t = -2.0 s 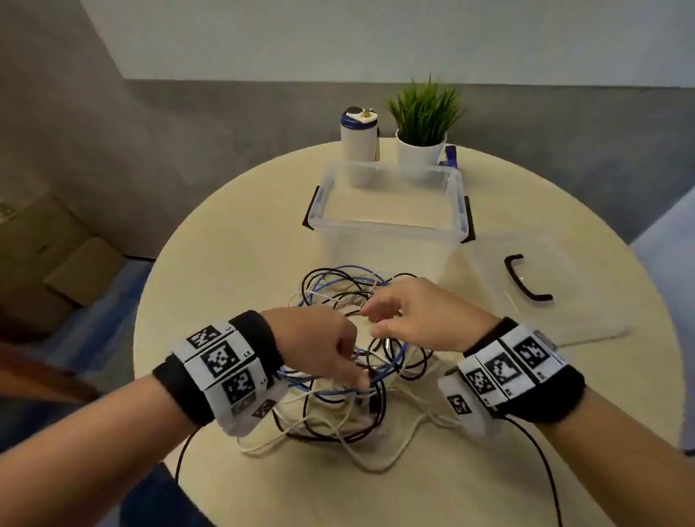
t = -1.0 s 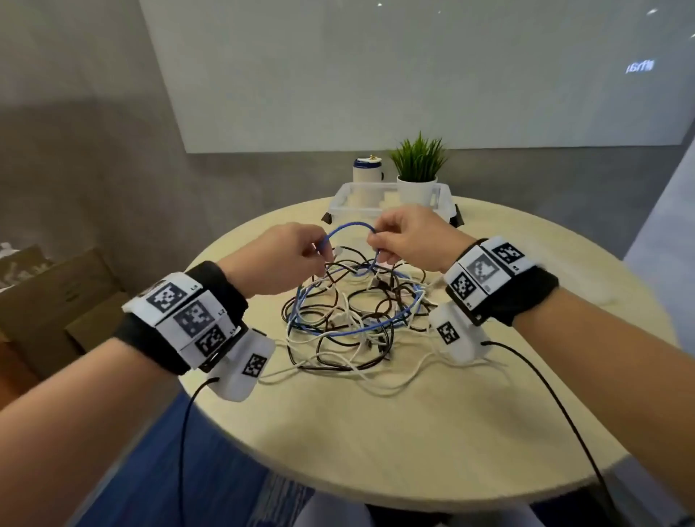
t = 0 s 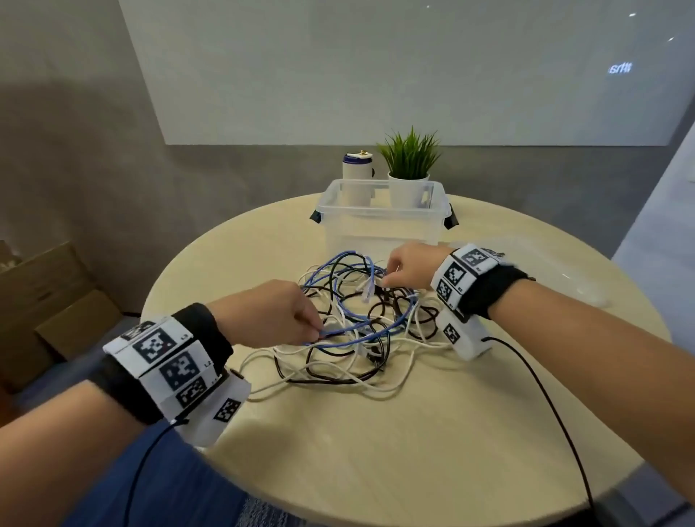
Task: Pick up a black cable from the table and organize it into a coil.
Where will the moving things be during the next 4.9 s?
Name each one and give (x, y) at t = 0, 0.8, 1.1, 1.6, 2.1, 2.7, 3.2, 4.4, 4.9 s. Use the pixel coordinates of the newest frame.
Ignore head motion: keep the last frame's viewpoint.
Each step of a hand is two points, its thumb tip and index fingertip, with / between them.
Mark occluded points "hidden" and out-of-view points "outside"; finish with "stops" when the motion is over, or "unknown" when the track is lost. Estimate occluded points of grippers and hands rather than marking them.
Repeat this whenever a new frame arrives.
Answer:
black cable: (350, 287) (350, 287) (401, 268) (426, 209) (450, 192) (408, 208) (428, 169) (456, 281) (395, 255)
blue cable: (353, 304) (362, 307) (357, 302) (368, 299) (375, 318) stops
left hand: (317, 331)/(328, 333) (333, 351)/(337, 350) (330, 346)/(325, 350) (333, 331)/(336, 336) (369, 239)/(368, 216) (346, 190)/(360, 198) (359, 205)/(353, 190) (316, 270)/(303, 293) (329, 198)/(343, 202)
right hand: (380, 281)/(394, 279) (375, 271)/(391, 284) (390, 256)/(392, 264) (453, 131)/(443, 147) (464, 78)/(454, 98) (374, 242)/(363, 231) (380, 209)/(379, 221) (472, 240)/(459, 238) (395, 238)/(390, 238)

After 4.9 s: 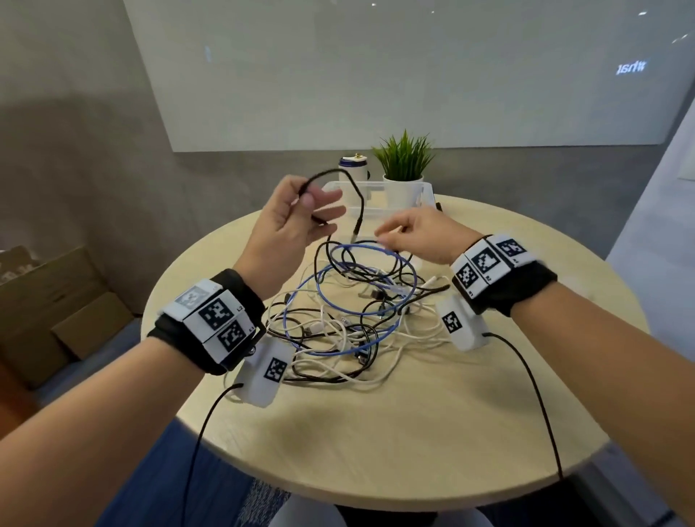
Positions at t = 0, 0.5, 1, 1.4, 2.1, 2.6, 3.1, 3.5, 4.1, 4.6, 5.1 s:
black cable: (328, 234) (353, 225) (321, 208) (324, 265) (305, 263) (301, 211) (334, 210) (328, 205) (336, 215) (354, 222) (353, 253)
left hand: (310, 196)/(321, 199) (331, 265)/(343, 268) (310, 262)/(317, 266) (295, 228)/(308, 230) (297, 237)/(300, 230) (306, 278)/(307, 255) (303, 208)/(315, 222) (293, 249)/(306, 265) (337, 219)/(340, 203) (311, 274)/(326, 261) (287, 258)/(321, 253)
right hand: (377, 234)/(373, 235) (372, 222)/(370, 235) (379, 191)/(368, 204) (356, 247)/(352, 259) (335, 256)/(331, 263) (361, 193)/(365, 200) (369, 241)/(368, 243) (376, 198)/(383, 202) (348, 232)/(351, 231) (389, 233)/(384, 226) (381, 239)/(373, 235)

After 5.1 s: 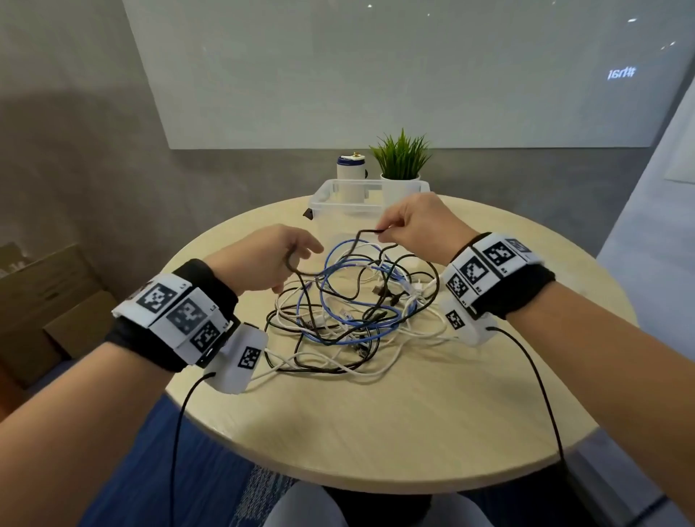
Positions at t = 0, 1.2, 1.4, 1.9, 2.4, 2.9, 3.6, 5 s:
black cable: (353, 248) (349, 211) (345, 216) (349, 192) (347, 214) (362, 228) (378, 260) (328, 272)
left hand: (289, 252)/(322, 247) (302, 210)/(313, 217) (323, 247)/(327, 272) (346, 204)/(351, 181) (291, 191)/(308, 209) (314, 256)/(317, 221) (375, 252)/(373, 254) (283, 189)/(283, 201)
right hand: (380, 235)/(372, 230) (382, 253)/(379, 258) (382, 229)/(387, 235) (367, 237)/(362, 235) (398, 253)/(395, 253) (398, 184)/(395, 176) (373, 241)/(360, 231) (412, 253)/(410, 252)

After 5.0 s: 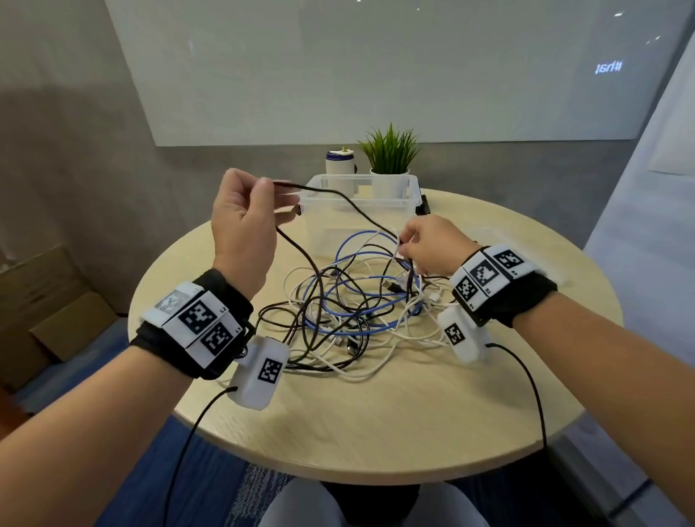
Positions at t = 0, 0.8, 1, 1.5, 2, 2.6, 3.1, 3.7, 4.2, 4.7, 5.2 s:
black cable: (315, 266) (333, 297) (328, 303) (324, 295) (331, 302) (327, 286) (278, 265) (298, 305) (305, 317) stops
white cable: (371, 324) (371, 324) (371, 324) (371, 324) (371, 324) (371, 324) (370, 307) (371, 301) (374, 308) (357, 327) (357, 327)
left hand: (267, 183)/(267, 194) (332, 279)/(321, 260) (327, 280)/(326, 281) (319, 263)/(322, 265) (348, 279)/(350, 280) (304, 225)/(310, 231) (254, 206)/(262, 208) (329, 238)/(338, 218) (305, 202)/(314, 209) (317, 219)/(325, 226) (304, 214)/(311, 219)
right hand: (400, 247)/(398, 245) (388, 234)/(375, 238) (397, 241)/(382, 244) (395, 260)/(374, 267) (374, 263)/(359, 267) (388, 251)/(386, 258) (391, 262)/(395, 276) (377, 251)/(369, 253) (392, 253)/(388, 262) (358, 250)/(346, 232) (347, 247)/(346, 259)

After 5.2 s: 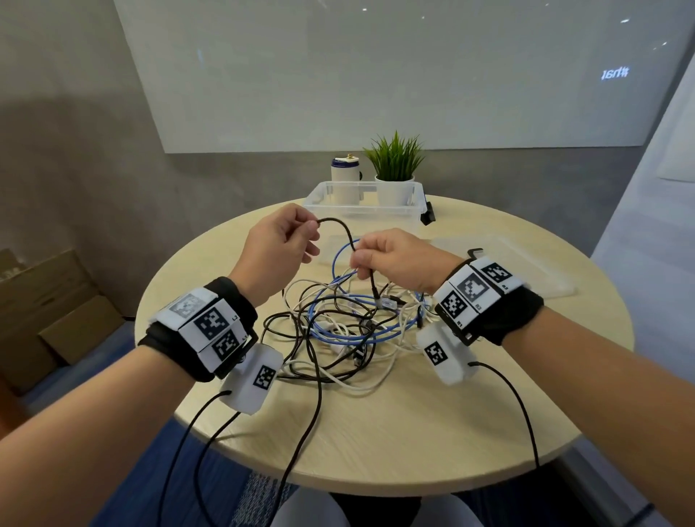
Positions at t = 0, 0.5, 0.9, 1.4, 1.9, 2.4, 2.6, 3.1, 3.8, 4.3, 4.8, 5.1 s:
black cable: (307, 321) (347, 285) (309, 286) (351, 269) (340, 255) (357, 221) (377, 226) (356, 255) (337, 249) (342, 253) (345, 257) (363, 237)
left hand: (309, 222)/(316, 226) (329, 300)/(347, 304) (314, 246)/(321, 251) (343, 303)/(349, 308) (328, 266)/(333, 276) (323, 294)/(330, 305) (326, 315)/(334, 327) (314, 264)/(318, 272) (304, 215)/(308, 234) (322, 240)/(313, 279) (304, 256)/(289, 280) (331, 299)/(330, 323)
right hand: (352, 255)/(351, 267) (396, 184)/(383, 198) (367, 235)/(361, 251) (381, 190)/(367, 211) (359, 243)/(365, 263) (387, 172)/(387, 206) (396, 170)/(377, 188) (361, 243)/(357, 246) (362, 237)/(380, 271) (375, 218)/(387, 247) (378, 205)/(387, 238) (387, 187)/(385, 223)

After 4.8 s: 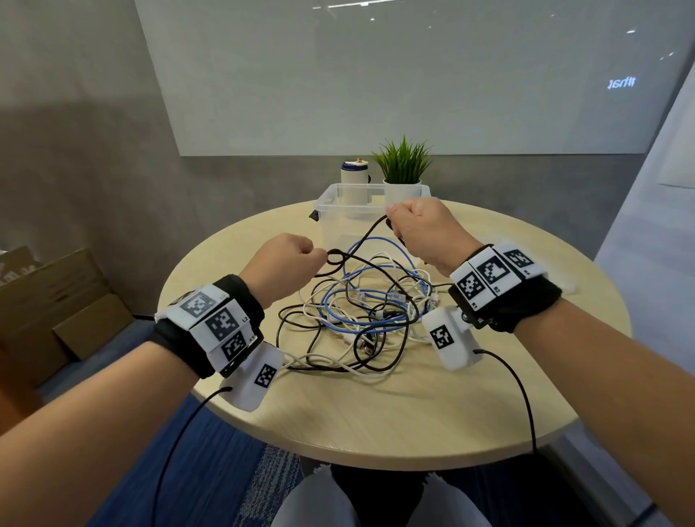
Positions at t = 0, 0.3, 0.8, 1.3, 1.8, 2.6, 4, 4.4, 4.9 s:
black cable: (358, 250) (375, 232) (364, 249) (367, 244) (377, 229) (371, 233) (372, 233) (405, 212) (393, 213)
left hand: (320, 248)/(307, 270) (345, 289)/(343, 312) (341, 263)/(325, 292) (342, 272)/(338, 276) (329, 261)/(350, 250) (315, 254)/(327, 257) (320, 225)/(328, 240) (360, 293)/(350, 312) (348, 251)/(349, 258)
right hand: (390, 203)/(398, 233) (399, 186)/(397, 219) (383, 197)/(393, 232) (398, 194)/(388, 216) (406, 208)/(404, 220) (388, 207)/(410, 224) (368, 209)/(383, 243) (429, 159)/(415, 176) (379, 221)/(379, 241)

